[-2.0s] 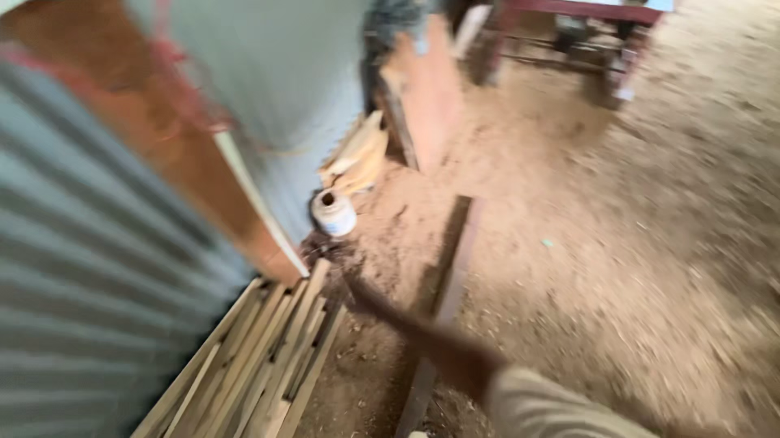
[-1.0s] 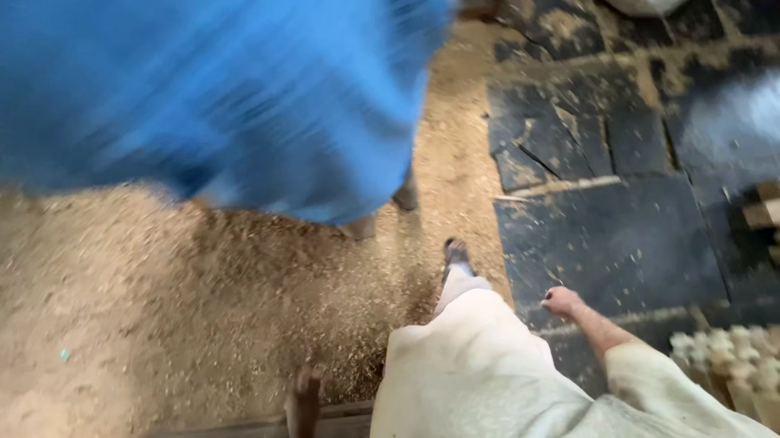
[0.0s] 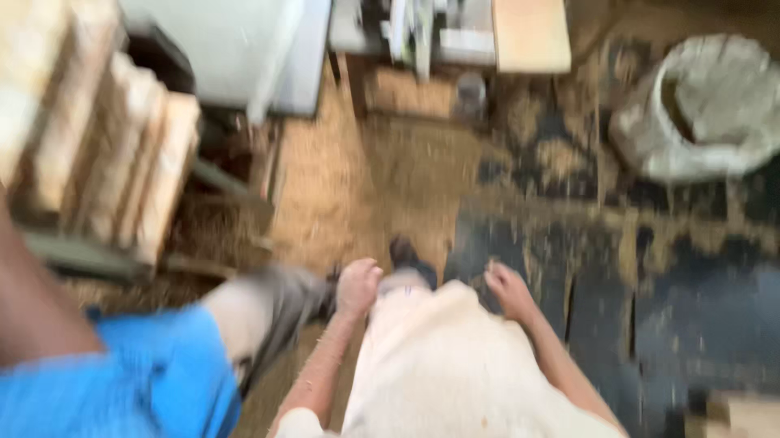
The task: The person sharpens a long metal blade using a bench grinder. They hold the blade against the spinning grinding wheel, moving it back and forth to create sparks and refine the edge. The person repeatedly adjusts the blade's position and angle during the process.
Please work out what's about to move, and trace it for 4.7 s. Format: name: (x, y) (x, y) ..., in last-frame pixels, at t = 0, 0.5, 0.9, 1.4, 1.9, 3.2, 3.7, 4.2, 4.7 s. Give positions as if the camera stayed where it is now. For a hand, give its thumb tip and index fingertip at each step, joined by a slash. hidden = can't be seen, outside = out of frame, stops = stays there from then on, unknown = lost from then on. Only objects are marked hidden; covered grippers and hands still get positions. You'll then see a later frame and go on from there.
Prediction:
sliding metal carriage with long blade: (420, 30) (420, 30) outside outside outside outside outside (466, 7) outside
black adjustment knob: hidden (518, 14) (518, 14) (518, 14) (518, 14) outside outside stops
left hand: (377, 265)/(373, 258) (363, 83)/(342, 69) (318, 72)/(303, 63) outside outside outside outside stops
right hand: (485, 279)/(486, 273) (510, 131)/(509, 138) (453, 48)/(462, 37) (457, 27)/(459, 22) (464, 17)/(465, 11) outside outside (458, 15)/(462, 12) outside

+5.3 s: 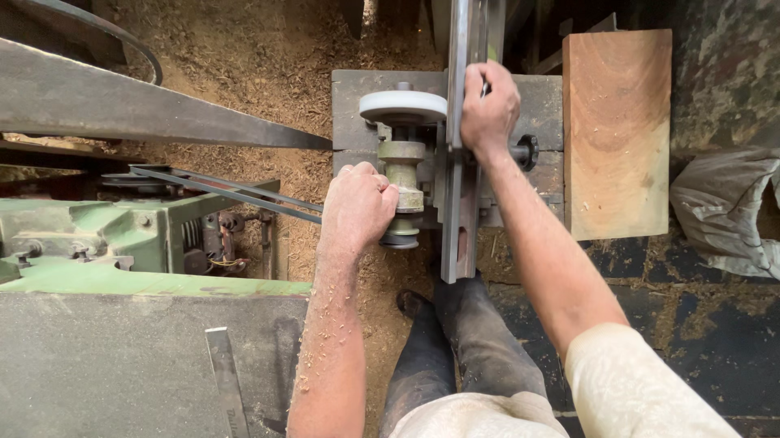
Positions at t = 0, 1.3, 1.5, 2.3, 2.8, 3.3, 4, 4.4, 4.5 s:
sliding metal carriage with long blade: (475, 55) (474, 30) (474, 30) (473, 42) (468, 133) (467, 182) (466, 224) (466, 209) (466, 200)
right hand: (476, 69)/(471, 76) (538, 115)/(524, 132) (524, 124)/(516, 135) (473, 51)/(474, 74) (464, 188)/(467, 203) (462, 240)/(464, 250) (461, 267)/(467, 287) (459, 248)/(465, 269) (459, 239)/(464, 259)

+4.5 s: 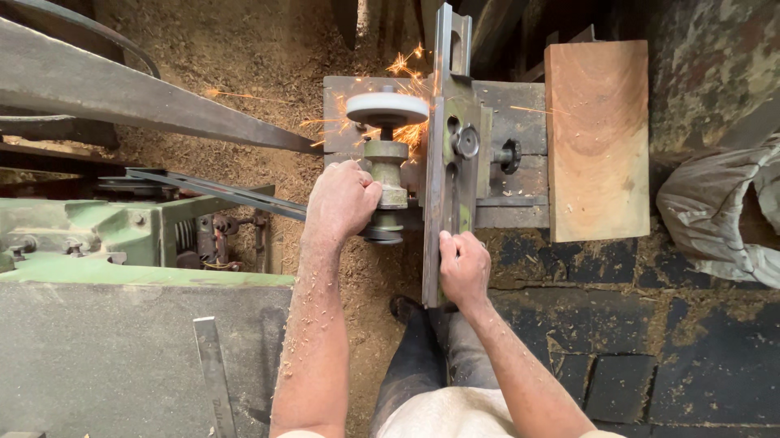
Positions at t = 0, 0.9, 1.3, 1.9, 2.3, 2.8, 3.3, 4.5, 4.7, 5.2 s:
sliding metal carriage with long blade: (452, 198) (455, 96) (458, 63) (459, 36) (455, 20) (463, 24) (463, 24) (460, 55) (459, 62) (457, 100)
left hand: (376, 182)/(369, 191) (377, 180)/(371, 188) (378, 177)/(374, 185) (383, 173)/(377, 181) (381, 173)/(376, 182) (382, 170)/(377, 179) (383, 173)/(376, 183) (382, 165)/(377, 174) (383, 168)/(378, 177) (385, 177)/(377, 180)
right hand: (445, 235)/(450, 255) (452, 133)/(455, 156) (457, 94)/(457, 125) (462, 39)/(463, 73) (463, 15)/(467, 51) (511, 118)/(510, 133) (503, 58)/(507, 68) (461, 67)/(462, 87) (457, 91)/(460, 107) (453, 148)/(459, 162)

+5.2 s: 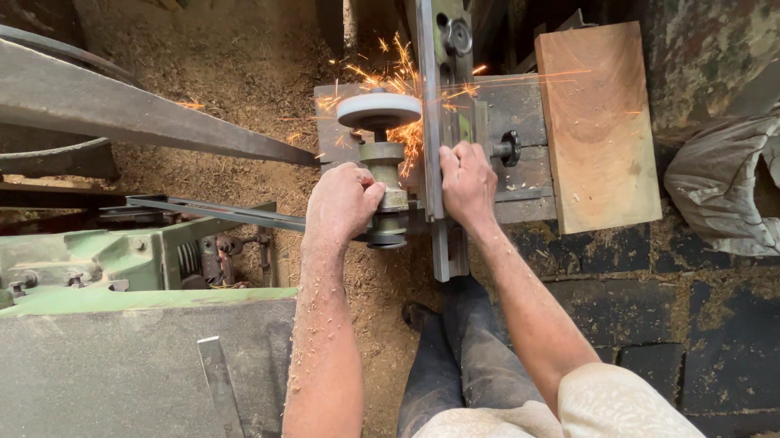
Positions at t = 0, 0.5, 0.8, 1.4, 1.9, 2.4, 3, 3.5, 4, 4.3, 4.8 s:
sliding metal carriage with long blade: (447, 100) (448, 141) (450, 174) (453, 214) (452, 222) (442, 129) (440, 75) (437, 49) (434, 30) (435, 26) (432, 14)
right hand: (447, 148)/(455, 162) (448, 196)/(454, 207) (447, 225)/(454, 233) (449, 266)/(456, 274) (451, 263)/(458, 280) (449, 176)/(451, 193) (451, 116)/(452, 140) (449, 86)/(446, 110) (444, 57)/(446, 81) (445, 42)/(446, 70) (444, 15)/(444, 48)

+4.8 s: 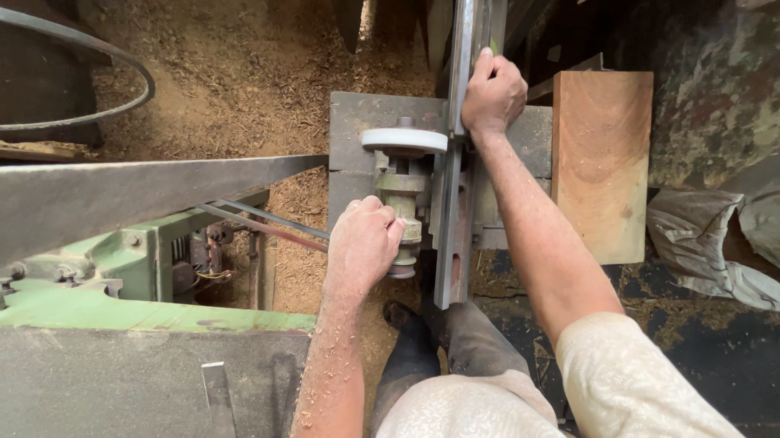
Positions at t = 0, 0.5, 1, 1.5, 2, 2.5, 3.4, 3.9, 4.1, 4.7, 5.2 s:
sliding metal carriage with long blade: (477, 46) (482, 49) (483, 80) (480, 85) (480, 107) (475, 159) (462, 247) (460, 273) (462, 251) (475, 105) (479, 67)
left hand: (401, 220)/(391, 226) (401, 219)/(393, 222) (400, 217)/(392, 221) (400, 219)/(390, 221) (398, 221)/(389, 223) (398, 223)/(388, 226) (396, 223)/(385, 225) (404, 235)/(394, 231) (404, 235)/(393, 234) (406, 232)/(396, 232) (406, 227)/(398, 229)
right hand: (489, 49)/(482, 81) (491, 48)/(491, 69) (489, 77)/(490, 95) (485, 103)/(482, 119) (478, 153)/(476, 160) (472, 216)/(471, 222) (460, 303)/(463, 305) (457, 315)/(462, 331) (458, 293)/(462, 311) (476, 150)/(474, 171) (488, 79)/(483, 109)

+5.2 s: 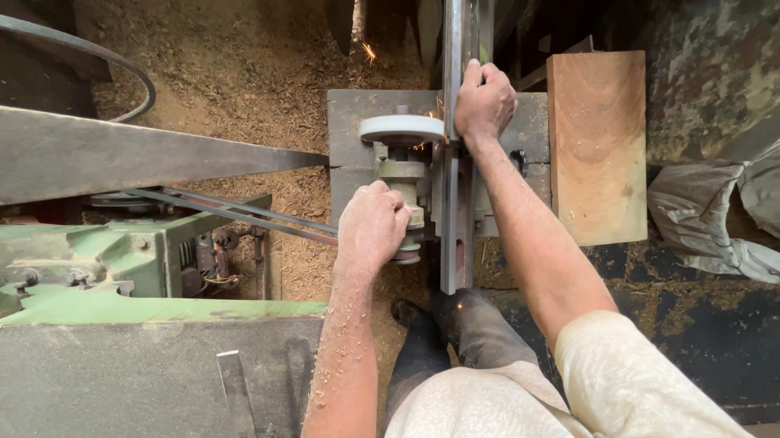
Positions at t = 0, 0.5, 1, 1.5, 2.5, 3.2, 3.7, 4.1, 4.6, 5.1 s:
sliding metal carriage with long blade: (468, 51) (473, 40) (464, 55) (464, 55) (464, 55) (464, 55) (461, 50) (462, 23) (471, 39) (466, 106)
bench grinder on its stand: (441, 168) (441, 168) (441, 168) (409, 187) (441, 194) (436, 165) stops
left hand: (408, 207)/(400, 210) (412, 210)/(401, 212) (452, 228)/(443, 241) (452, 263)/(456, 262) (427, 248)/(435, 242) (375, 383)/(395, 383) (271, 197)/(291, 207) (319, 159)/(324, 181) (344, 161)/(343, 176) (355, 175)/(351, 178)
right hand: (477, 61)/(475, 91) (480, 45)/(476, 74) (522, 116)/(540, 93) (612, 216)/(638, 192) (627, 185)/(612, 200) (624, 299)/(625, 301) (501, 76)/(508, 76) (472, 25)/(475, 47) (475, 49)/(476, 69) (470, 162)/(472, 176)

